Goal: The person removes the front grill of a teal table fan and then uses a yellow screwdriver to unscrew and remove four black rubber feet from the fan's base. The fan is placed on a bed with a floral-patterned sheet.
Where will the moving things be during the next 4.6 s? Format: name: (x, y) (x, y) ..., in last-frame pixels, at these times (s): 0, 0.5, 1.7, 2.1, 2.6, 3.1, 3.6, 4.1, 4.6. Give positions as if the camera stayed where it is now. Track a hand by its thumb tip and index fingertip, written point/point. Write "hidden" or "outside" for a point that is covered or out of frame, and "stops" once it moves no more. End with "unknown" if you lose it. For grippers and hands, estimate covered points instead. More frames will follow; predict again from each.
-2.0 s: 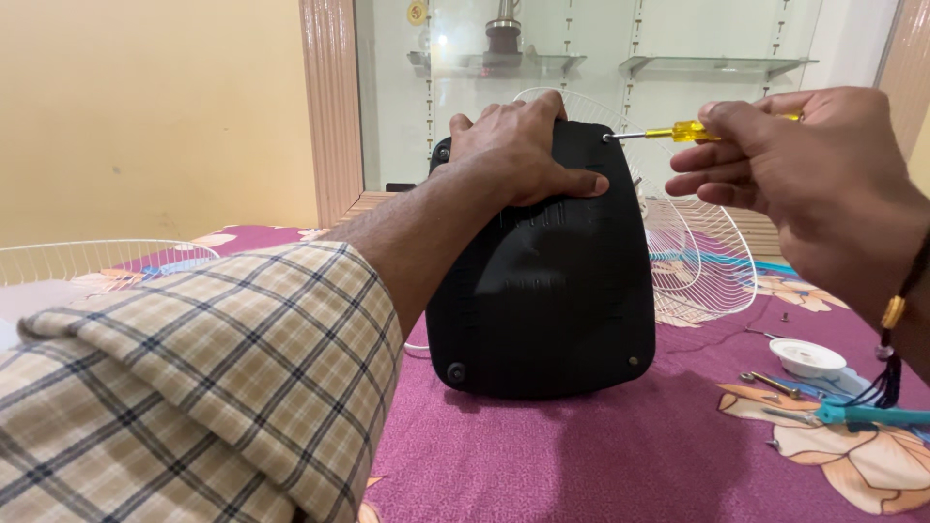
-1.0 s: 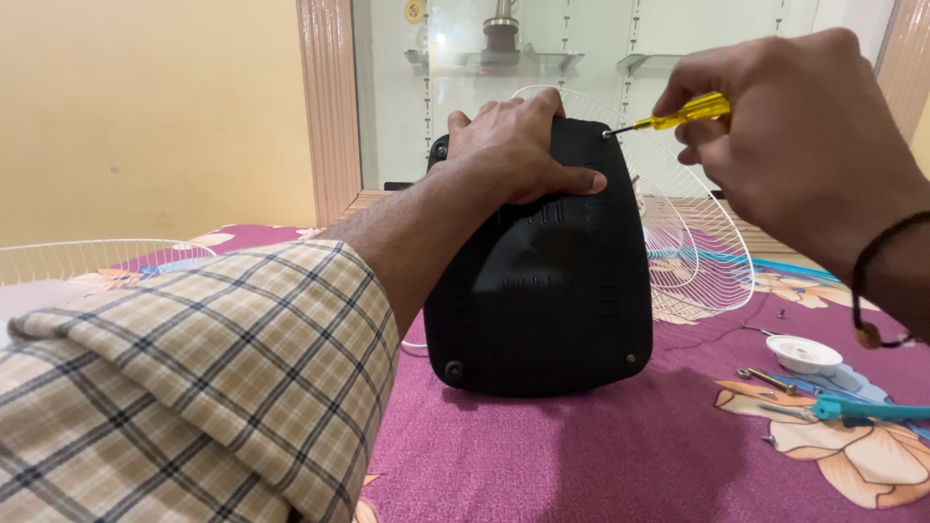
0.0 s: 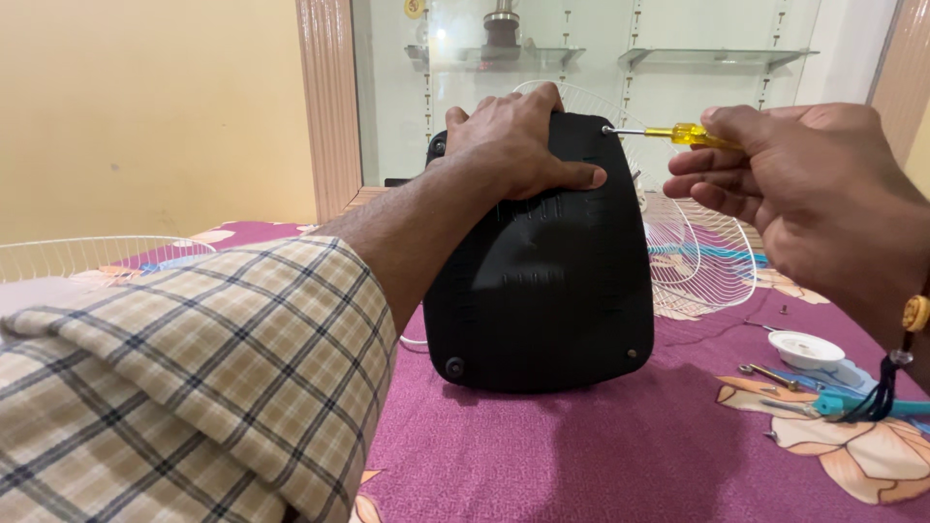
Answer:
yellow screwdriver: (692, 135) (677, 99) (738, 298) (676, 367) (706, 380) stops
small silver screw: (606, 129) (606, 129) (606, 129) (606, 129) (606, 129) (579, 125) (585, 131) (603, 119) (671, 218)
left hand: (605, 190)/(553, 109) (601, 192)/(552, 115) (585, 184)/(538, 102) (589, 183)/(533, 107) (598, 179)/(538, 101) (600, 177)/(540, 101) (603, 182)/(544, 102) (605, 180)/(545, 102) (586, 183)/(538, 111)
right hand: (720, 111)/(704, 137) (668, 90)/(682, 97) (733, 307)/(741, 306) (678, 382)/(699, 381) (645, 165)/(654, 180) (591, 130)/(613, 135) (597, 131)/(598, 127) (619, 117)/(618, 122) (691, 213)/(679, 217)

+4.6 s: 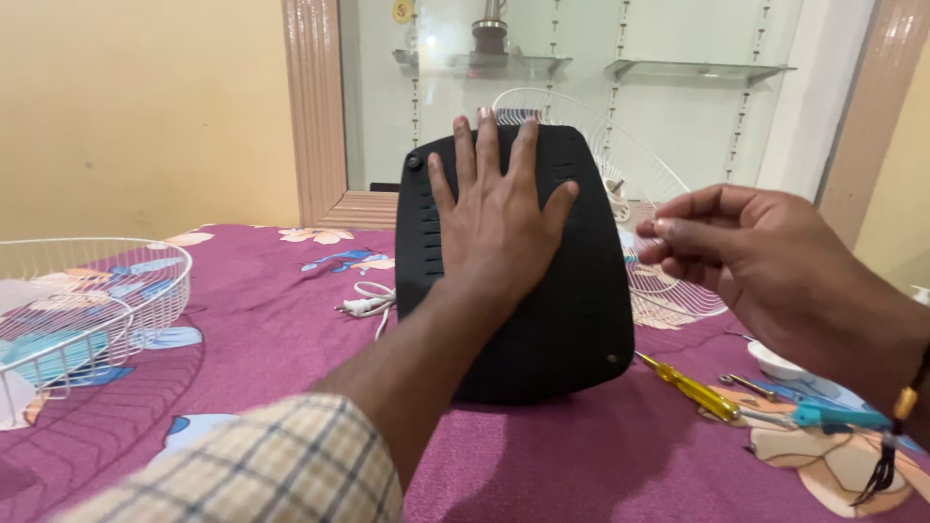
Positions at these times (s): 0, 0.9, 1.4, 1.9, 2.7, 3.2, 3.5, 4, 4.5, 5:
yellow screwdriver: (687, 388) (687, 388) (687, 388) (687, 388) (687, 388) (687, 388) (678, 373) (707, 261) (708, 166) (589, 123)
small silver screw: (655, 227) (767, 300) (720, 357) (720, 378) stops
left hand: (573, 189)/(526, 116) (753, 281)/(750, 247) (655, 283)/(689, 242) (629, 269)/(643, 227) (425, 185)/(406, 144) (383, 208)/(362, 201) (372, 210)/(356, 211) (431, 174)/(393, 172) (490, 179)/(472, 180) (498, 182)/(462, 170)
right hand: (677, 219)/(665, 223) (771, 297)/(756, 314) (704, 361)/(707, 357) (713, 369)/(710, 355) (695, 300)/(690, 302) (662, 364)/(689, 348) (678, 386)/(684, 368) (709, 284)/(712, 268) (706, 168)/(707, 162) (588, 129)/(582, 119)

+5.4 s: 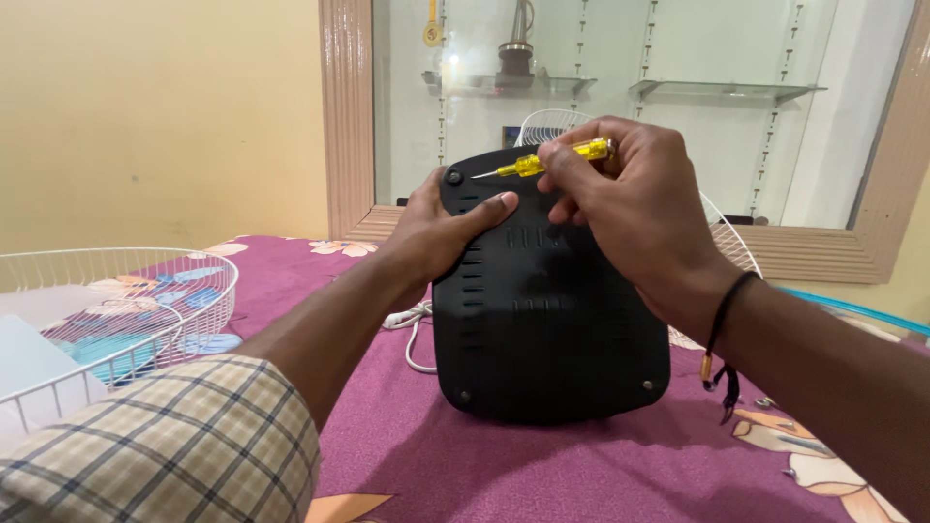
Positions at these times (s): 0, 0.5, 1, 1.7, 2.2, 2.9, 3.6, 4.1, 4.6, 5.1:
yellow screwdriver: (543, 161) (538, 152) (533, 155) (530, 155) (513, 148) (582, 131) (751, 273) (700, 386) (728, 399) (728, 399)
black rubber foot: (453, 177) (453, 177) (453, 177) (453, 177) (453, 177) (460, 192) (501, 204) (563, 222) (555, 221) (549, 216)
left hand: (512, 200)/(479, 183) (495, 167)/(490, 167) (499, 168)/(489, 168) (497, 172)/(486, 169) (497, 168)/(486, 168) (496, 165)/(471, 160) (523, 169)/(489, 139) (573, 183)/(536, 156) (570, 189)/(503, 132) (557, 216)/(499, 120)
right hand: (546, 149)/(541, 155) (532, 140)/(534, 148) (533, 145)/(531, 153) (530, 142)/(531, 150) (504, 152)/(511, 131) (582, 131)/(580, 125) (763, 288)/(766, 291) (701, 397)/(716, 397) (630, 197)/(628, 184) (548, 222)/(537, 204)

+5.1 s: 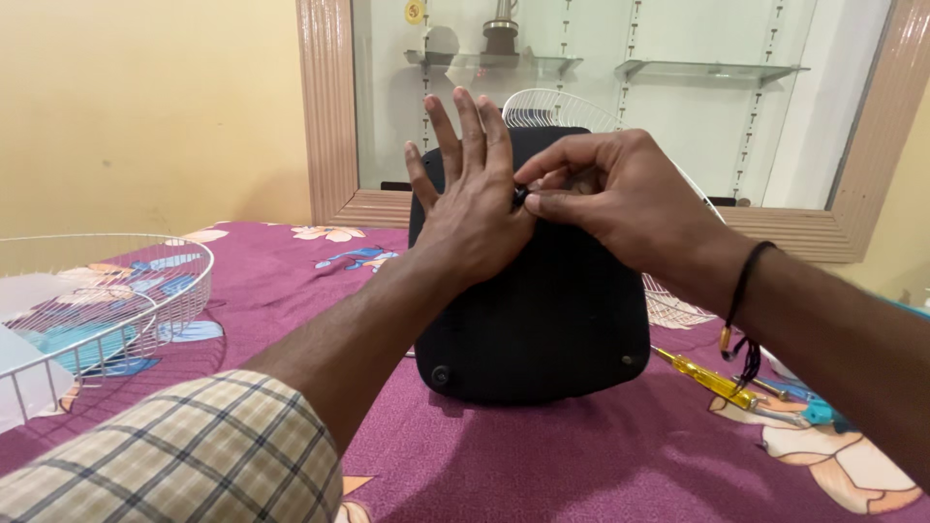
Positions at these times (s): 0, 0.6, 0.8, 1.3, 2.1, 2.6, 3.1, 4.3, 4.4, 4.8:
black rubber foot: (520, 195) (520, 210) (522, 191) (573, 160) (569, 165) (573, 169) (573, 171) (763, 300) (754, 329) (723, 372)
left hand: (539, 201)/(480, 101) (548, 223)/(495, 106) (557, 212)/(493, 100) (548, 166)/(521, 122) (562, 172)/(552, 154) (568, 164)/(562, 155) (568, 166)/(563, 157) (648, 206)/(622, 164) (685, 230)/(666, 180) (743, 290)/(734, 233)
right hand: (530, 206)/(518, 187) (528, 208)/(527, 218) (532, 181)/(529, 201) (592, 153)/(585, 168) (592, 161)/(580, 174) (595, 163)/(585, 179) (591, 169)/(587, 183) (780, 306)/(798, 279) (767, 333)/(779, 296) (732, 378)/(731, 327)

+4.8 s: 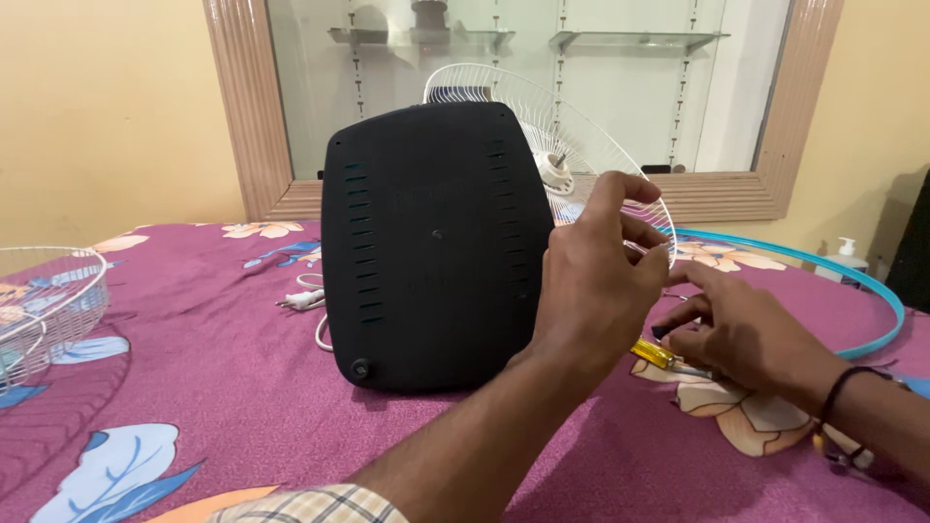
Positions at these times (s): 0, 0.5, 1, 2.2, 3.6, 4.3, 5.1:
yellow screwdriver: (648, 352) (648, 352) (648, 352) (648, 352) (536, 216) (493, 265) (505, 242)
table fan with black base: (440, 244) (440, 244) (440, 244) (440, 244) (451, 244) (445, 203) (464, 196)
left hand: (660, 251)/(650, 198) (653, 267)/(641, 191) (648, 269)/(637, 188) (504, 202)/(498, 157) (387, 236)/(431, 255) (379, 211)/(426, 224) (357, 193)/(461, 214)
right hand: (666, 338)/(664, 290) (685, 277)/(674, 268) (664, 264)/(655, 279) (621, 336)/(634, 329) (548, 222)/(541, 211) (496, 271)/(492, 256) (515, 245)/(510, 241)

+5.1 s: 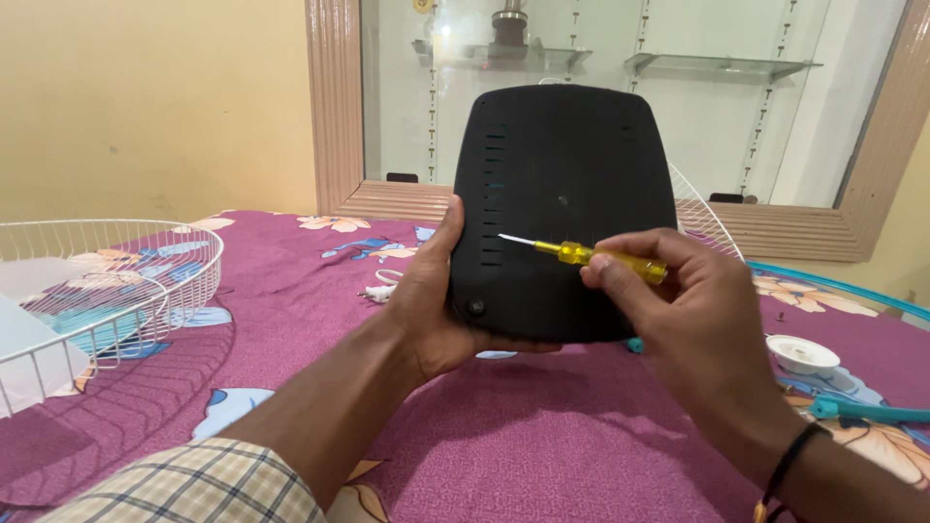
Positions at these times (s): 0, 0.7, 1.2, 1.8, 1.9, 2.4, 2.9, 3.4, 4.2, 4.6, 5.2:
yellow screwdriver: (587, 257) (589, 201) (580, 235) (571, 248) (570, 248) (576, 250) (565, 235) (569, 227) (614, 205) (600, 239) (586, 228)
table fan with black base: (564, 209) (503, 153) (535, 163) (556, 166) (555, 165) (557, 167) (560, 170) (574, 171) (579, 175) (564, 167) (558, 163)
left hand: (446, 197)/(540, 226) (444, 180)/(486, 191) (469, 184)/(518, 204) (489, 187)/(528, 222) (489, 187)/(528, 220) (487, 190)/(528, 223) (488, 191)/(532, 218) (508, 186)/(552, 223) (501, 185)/(547, 220) (483, 181)/(542, 201) (481, 181)/(537, 200)
right hand: (600, 261)/(593, 257) (599, 197)/(595, 194) (582, 223)/(583, 231) (575, 237)/(579, 249) (574, 236)/(580, 251) (579, 239)/(581, 254) (547, 233)/(564, 235) (550, 220)/(569, 235) (623, 203)/(615, 202) (607, 217)/(596, 250) (579, 217)/(589, 236)

